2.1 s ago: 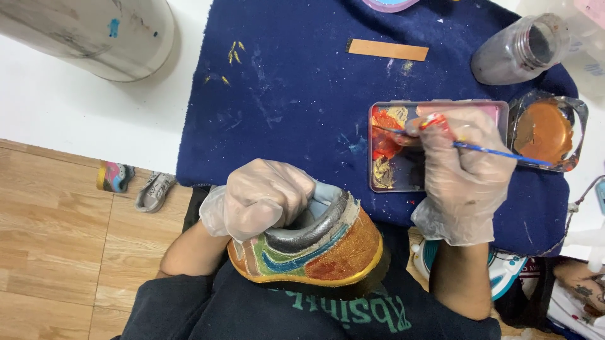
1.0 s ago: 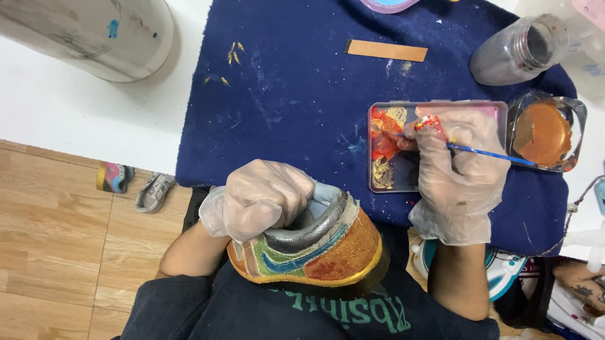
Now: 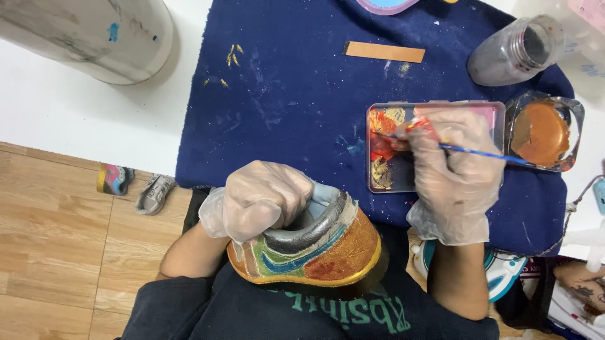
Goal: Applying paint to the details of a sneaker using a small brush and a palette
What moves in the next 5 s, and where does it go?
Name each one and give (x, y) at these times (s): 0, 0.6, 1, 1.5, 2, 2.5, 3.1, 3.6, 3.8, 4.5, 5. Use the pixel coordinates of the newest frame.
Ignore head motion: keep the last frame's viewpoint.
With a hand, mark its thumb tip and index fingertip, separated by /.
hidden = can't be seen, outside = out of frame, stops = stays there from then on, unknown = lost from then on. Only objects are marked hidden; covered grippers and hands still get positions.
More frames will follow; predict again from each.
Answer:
small blue paintbrush: (452, 147) (454, 148) (446, 155) (489, 183) (474, 191) (474, 191) (470, 193) (466, 199) (468, 199) (470, 198) (480, 199)
right hand: (419, 120)/(409, 128) (426, 123)/(411, 129) (417, 138)/(402, 139) (509, 182)/(472, 178) (471, 194)/(447, 197) (469, 195)/(450, 189) (462, 195)/(439, 198) (458, 193)/(431, 210) (502, 179)/(436, 213) (453, 195)/(432, 205) (476, 187)/(438, 212)

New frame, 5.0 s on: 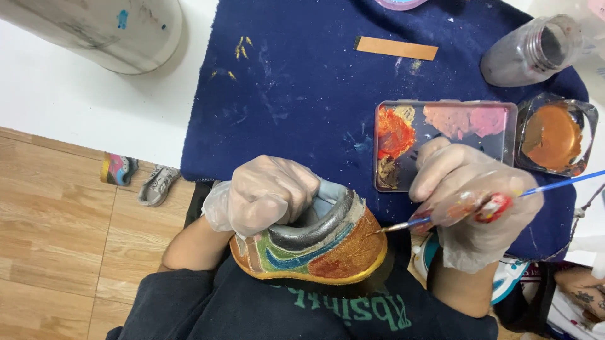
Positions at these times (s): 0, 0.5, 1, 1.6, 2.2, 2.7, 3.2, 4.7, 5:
multicolored painted sneaker: (311, 240) (317, 238) (314, 238) (314, 239) (310, 239) (309, 240) (309, 240) (313, 243) (325, 247)
small blue paintbrush: (492, 202) (489, 167) (493, 172) (491, 171) (511, 201) (487, 217) (483, 216) (501, 211) (511, 154)
right hand: (488, 190)/(446, 213) (463, 150)/(456, 144) (471, 154)/(461, 155) (471, 153)/(457, 155) (540, 204)/(490, 198) (499, 218)/(452, 227) (473, 218)/(445, 222) (502, 205)/(471, 208) (482, 127)/(472, 131)

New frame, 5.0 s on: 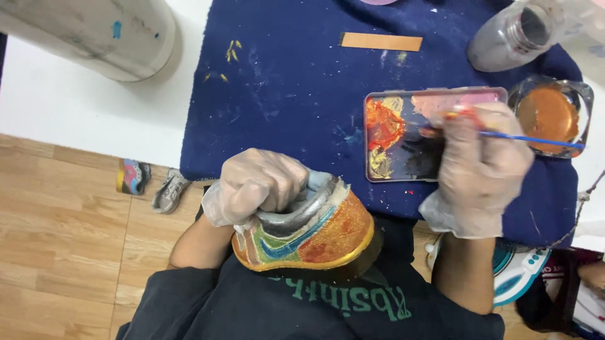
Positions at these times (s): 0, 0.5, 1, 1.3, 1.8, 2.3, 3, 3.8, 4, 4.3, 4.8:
small blue paintbrush: (492, 135) (458, 135) (452, 138) (486, 166) (456, 177) (465, 182) (459, 193) (467, 194) (472, 190) stops
right hand: (460, 111)/(454, 116) (427, 113)/(431, 121) (421, 113)/(413, 119) (493, 165)/(472, 164) (440, 187)/(430, 183) (464, 187)/(446, 184) (474, 193)/(440, 202) (474, 193)/(437, 207) (467, 183)/(441, 194) (489, 183)/(435, 202) (448, 186)/(421, 197)

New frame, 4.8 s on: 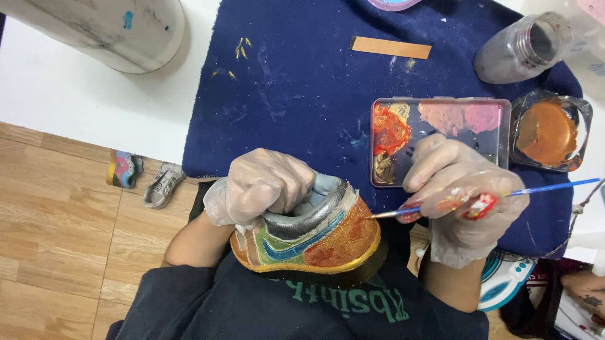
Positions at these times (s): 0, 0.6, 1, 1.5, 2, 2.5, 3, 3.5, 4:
multicolored painted sneaker: (308, 230) (309, 230) (308, 231) (308, 231) (308, 232) (308, 231) (301, 237) (276, 247) (277, 245)
small blue paintbrush: (482, 199) (487, 201) (495, 204) (495, 202) (481, 205) (487, 203) (509, 206) (499, 211) (498, 209)
left hand: (274, 185)/(264, 211) (276, 185)/(266, 211) (274, 185)/(264, 211) (274, 186)/(264, 211) (274, 185)/(264, 211) (274, 185)/(264, 210) (265, 182)/(255, 209) (228, 169)/(231, 200) (228, 160)/(232, 198)
right hand: (461, 196)/(432, 206) (476, 208)/(445, 208) (525, 200)/(459, 212) (485, 211)/(455, 210) (479, 213)/(447, 218) (485, 211)/(451, 211) (553, 199)/(506, 210) (542, 199)/(501, 215) (533, 203)/(496, 217)

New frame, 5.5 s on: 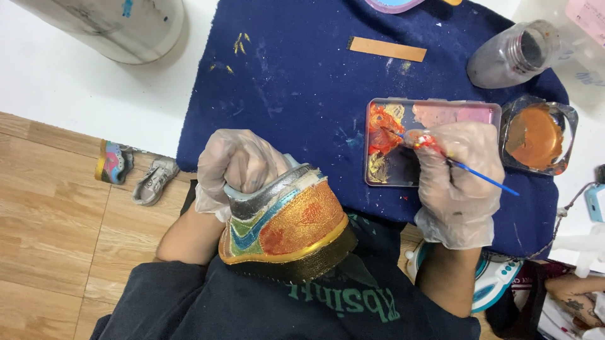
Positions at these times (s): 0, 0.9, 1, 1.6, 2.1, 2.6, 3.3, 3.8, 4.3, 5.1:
multicolored painted sneaker: (285, 225) (288, 223) (287, 223) (288, 222) (287, 223) (284, 224) (278, 230) stops
small blue paintbrush: (451, 161) (436, 165) (435, 157) (443, 161) (439, 160) (451, 162) (434, 188) (442, 189) (429, 188) (435, 186)
right hand: (425, 142)/(418, 140) (410, 145)/(403, 140) (413, 140)/(405, 132) (420, 142)/(410, 135) (416, 143)/(407, 134) (429, 145)/(417, 144) (431, 184)/(400, 193) (453, 189)/(422, 188) (432, 186)/(405, 182) (430, 186)/(412, 179)

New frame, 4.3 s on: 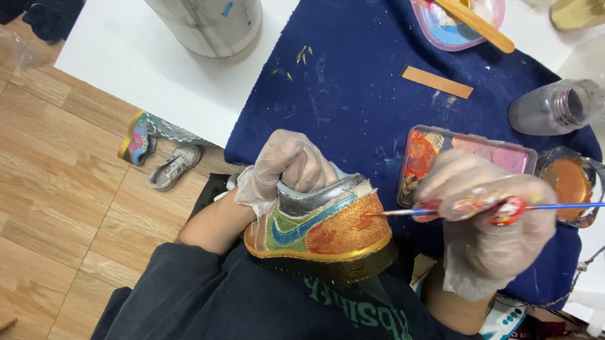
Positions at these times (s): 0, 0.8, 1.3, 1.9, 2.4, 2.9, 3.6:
multicolored painted sneaker: (320, 229) (319, 229) (320, 229) (319, 231) (263, 201) (244, 155) (268, 105)
small blue paintbrush: (492, 209) (494, 209) (491, 206) (501, 206) (561, 216) (538, 232) (562, 257)
left hand: (299, 141)/(283, 183) (301, 140)/(292, 187) (299, 140)/(291, 187) (300, 141)/(280, 184) (245, 132)/(188, 169) (309, 72)/(210, 115) (369, 105)/(332, 117)
right hand: (498, 206)/(465, 201) (491, 208)/(469, 199) (495, 207)/(469, 197) (509, 209)/(469, 198) (559, 206)/(570, 201) (549, 225)/(535, 207) (581, 253)/(577, 243)

